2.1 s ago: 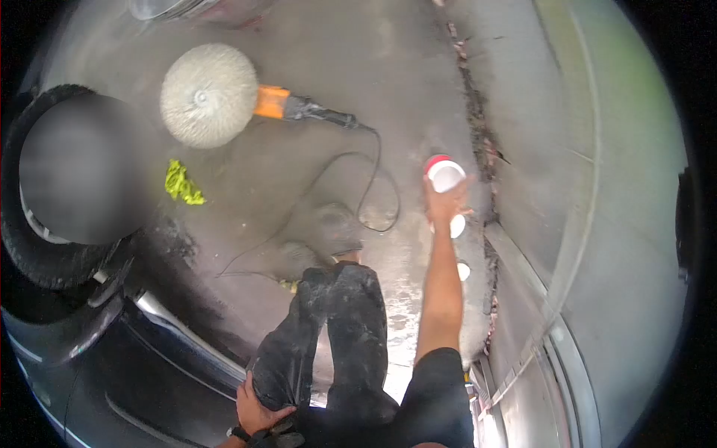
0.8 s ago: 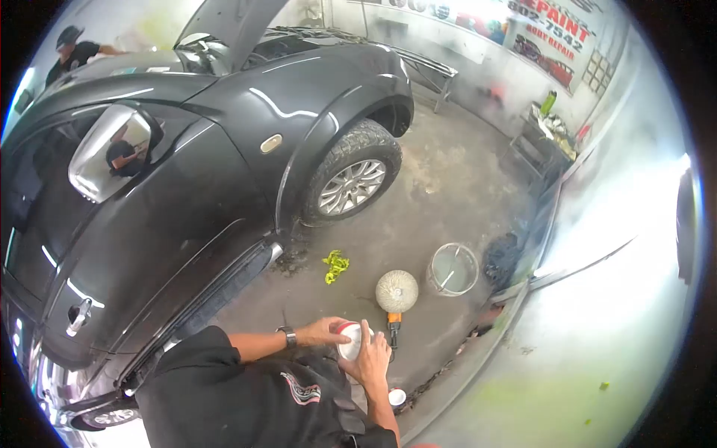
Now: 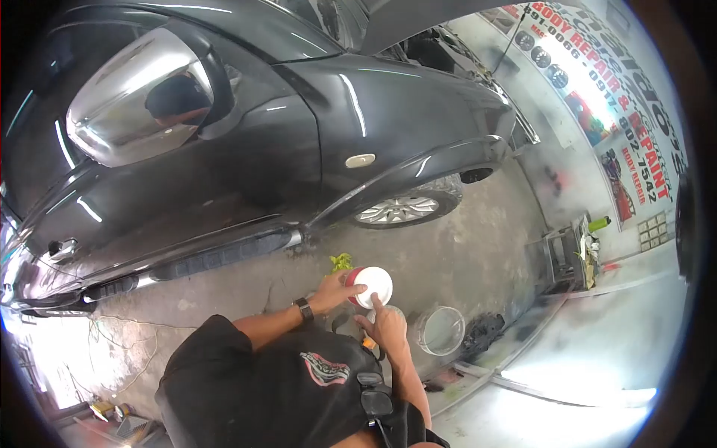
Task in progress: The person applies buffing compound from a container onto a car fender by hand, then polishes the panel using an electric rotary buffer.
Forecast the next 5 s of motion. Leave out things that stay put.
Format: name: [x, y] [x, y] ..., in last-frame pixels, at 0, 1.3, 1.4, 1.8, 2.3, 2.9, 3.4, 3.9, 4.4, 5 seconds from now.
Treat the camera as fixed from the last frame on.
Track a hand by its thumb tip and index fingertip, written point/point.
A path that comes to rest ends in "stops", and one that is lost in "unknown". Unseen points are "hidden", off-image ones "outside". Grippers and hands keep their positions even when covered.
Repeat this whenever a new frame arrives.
red and white compound tub: [370, 287] [335, 249] [334, 247] [335, 245] [378, 232] [340, 262] [363, 232] [427, 198] [448, 196] [461, 187]
left hand: [362, 287]/[357, 273] [319, 261]/[314, 257] [318, 260]/[314, 256] [319, 255]/[315, 252] [360, 247]/[353, 244] [324, 276]/[317, 276] [345, 245]/[339, 244] [410, 206]/[399, 207] [435, 202]/[422, 203] [453, 190]/[440, 190]
right hand: [356, 320]/[378, 293] [343, 109]/[356, 76] [333, 104]/[344, 70] [411, 87]/[415, 69] [405, 163]/[407, 134] [334, 229]/[333, 194] [441, 130]/[455, 124] [467, 108]/[472, 101] [488, 116]/[496, 111] [511, 128]/[509, 125]

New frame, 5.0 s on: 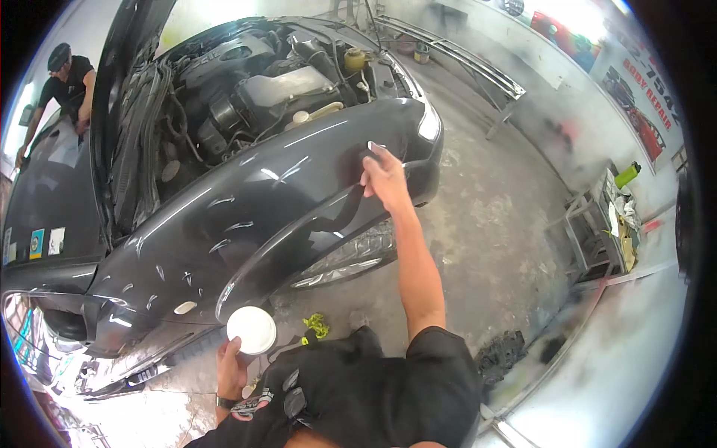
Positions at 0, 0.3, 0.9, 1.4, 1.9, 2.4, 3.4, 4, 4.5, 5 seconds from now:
red and white compound tub: [251, 330] [251, 326] [260, 319] [252, 333] [222, 373] [237, 372] [241, 397] [251, 355] [266, 348] [273, 343]
left hand: [237, 339]/[243, 329] [238, 336]/[243, 327] [245, 327]/[250, 318] [236, 343]/[243, 333] [214, 380]/[218, 373] [230, 379]/[233, 372] [235, 403]/[237, 399] [236, 362]/[244, 354] [251, 356]/[258, 349] [257, 352]/[263, 342]
right hand: [371, 158]/[384, 144] [408, 121]/[414, 108] [360, 163]/[349, 140] [316, 268]/[330, 233] [255, 352]/[242, 327] [248, 390]/[239, 374] [250, 327]/[249, 302] [367, 232]/[383, 213] [424, 196]/[425, 183] [400, 149]/[408, 133]

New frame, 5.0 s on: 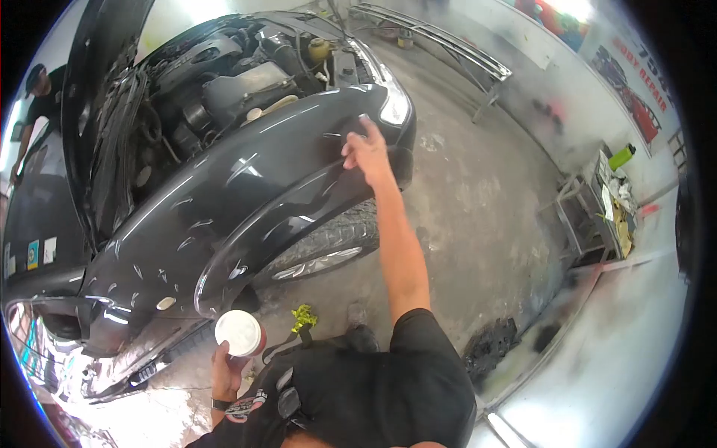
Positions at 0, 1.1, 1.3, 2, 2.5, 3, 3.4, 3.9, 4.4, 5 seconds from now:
red and white compound tub: [240, 334] [219, 334] [222, 327] [470, 248] [555, 200] [587, 193] [605, 178] hidden hidden hidden
left hand: [223, 343]/[231, 333] [205, 342]/[211, 331] [205, 337]/[210, 326] [460, 245]/[457, 238] [550, 187]/[537, 191] [600, 73]/[621, 93] [626, 96]/[637, 107] [639, 109]/[645, 116] [639, 114]/[645, 117] [640, 138]/[635, 127]
right hand: [351, 137]/[362, 120] [150, 249]/[155, 209] [144, 254]/[146, 214] [457, 281]/[495, 218] [549, 203]/[575, 190] [588, 187]/[609, 195] [580, 166]/[594, 167] [574, 160]/[583, 157] [570, 157]/[577, 151] [561, 174]/[561, 159]

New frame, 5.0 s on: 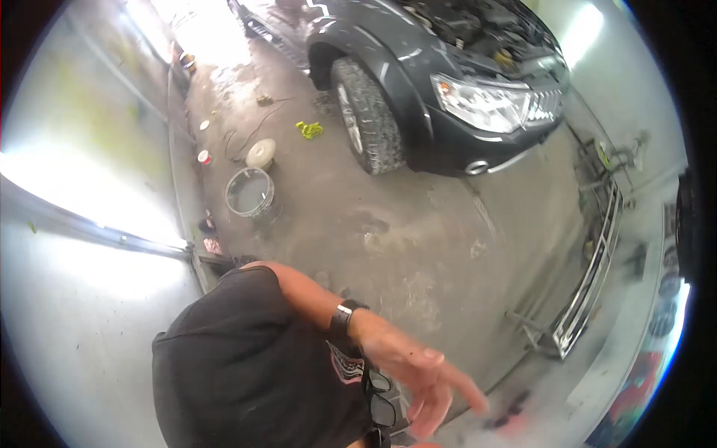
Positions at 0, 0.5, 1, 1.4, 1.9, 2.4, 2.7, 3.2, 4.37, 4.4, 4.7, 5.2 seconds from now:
orange rotary buffer with wool pad: [258, 155] [258, 155] [258, 155] [258, 155] [258, 155] [258, 155] [258, 155] [258, 155] [241, 105] [239, 100] [229, 68] [210, 42]
plastic water bucket: [251, 194] [251, 194] [251, 194] [251, 194] [251, 194] [248, 190] [247, 206] [252, 229] [257, 239] stops
left hand: [442, 361]/[482, 411] [295, 212]/[305, 220] [253, 207]/[246, 215] [246, 178]/[242, 192] [251, 168]/[240, 180] [232, 183]/[233, 188] [229, 201]/[232, 204] [238, 221]/[240, 225] [245, 118]/[231, 122] [246, 113]/[231, 116] [233, 82]/[228, 75] [216, 60]/[216, 50]
right hand: [425, 357]/[446, 366] [374, 316]/[391, 314] [386, 215]/[398, 222] [333, 153]/[349, 160] [316, 144]/[327, 156] [314, 144]/[325, 151] [294, 141]/[307, 141] [268, 154]/[284, 161] [237, 96]/[242, 100] [236, 91]/[241, 95] [222, 52]/[226, 56] [195, 20]/[201, 20]

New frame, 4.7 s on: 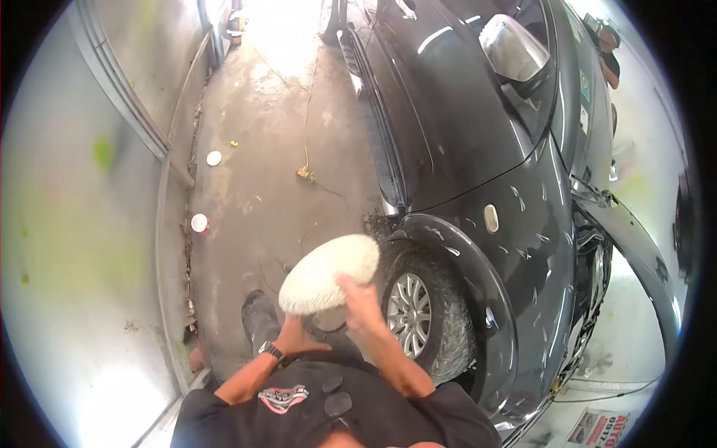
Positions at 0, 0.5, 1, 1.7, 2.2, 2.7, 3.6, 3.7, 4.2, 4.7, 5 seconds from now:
orange rotary buffer with wool pad: [326, 286] [315, 192] [333, 146] [351, 118] [365, 100] [375, 91] [372, 112] [369, 96] [374, 115] [370, 78] [331, 94]
left hand: [330, 342]/[317, 297] [301, 223]/[308, 184] [336, 163]/[338, 151] [357, 101]/[359, 106] [374, 88]/[374, 93] [380, 80]/[382, 86] [376, 102]/[376, 105] [374, 85]/[374, 90] [377, 104]/[378, 107] [373, 69]/[377, 74] [343, 89]/[345, 95]
right hand: [338, 276]/[336, 272] [329, 156]/[341, 146] [332, 196]/[346, 197] [322, 128]/[336, 144] [347, 111]/[354, 122] [358, 102]/[369, 115] [350, 122]/[363, 134] [356, 101]/[363, 116] [352, 124]/[362, 139] [357, 90]/[368, 103] [322, 113]/[333, 126]

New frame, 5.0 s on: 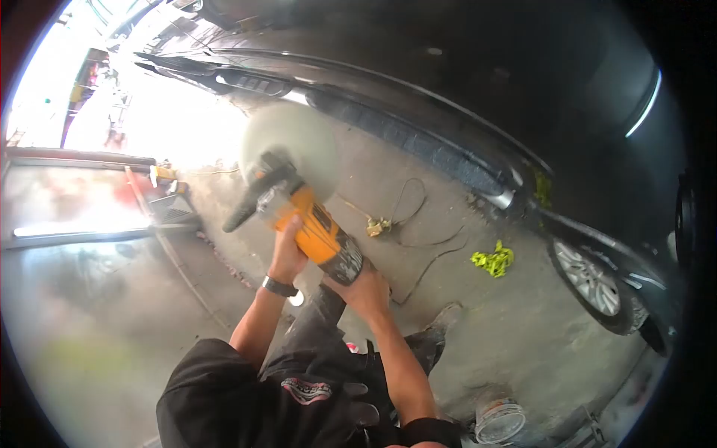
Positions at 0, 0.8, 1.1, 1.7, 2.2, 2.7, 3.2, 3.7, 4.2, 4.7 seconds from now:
orange rotary buffer with wool pad: [296, 203] [441, 339] [500, 384] [592, 430] hidden hidden hidden hidden hidden hidden
left hand: [298, 217]/[311, 205] [457, 356]/[450, 346] [499, 413]/[503, 394] outside/[587, 446] unknown
right hand: [328, 281]/[357, 257] [416, 397]/[423, 389] [453, 442]/[455, 424] outside unknown

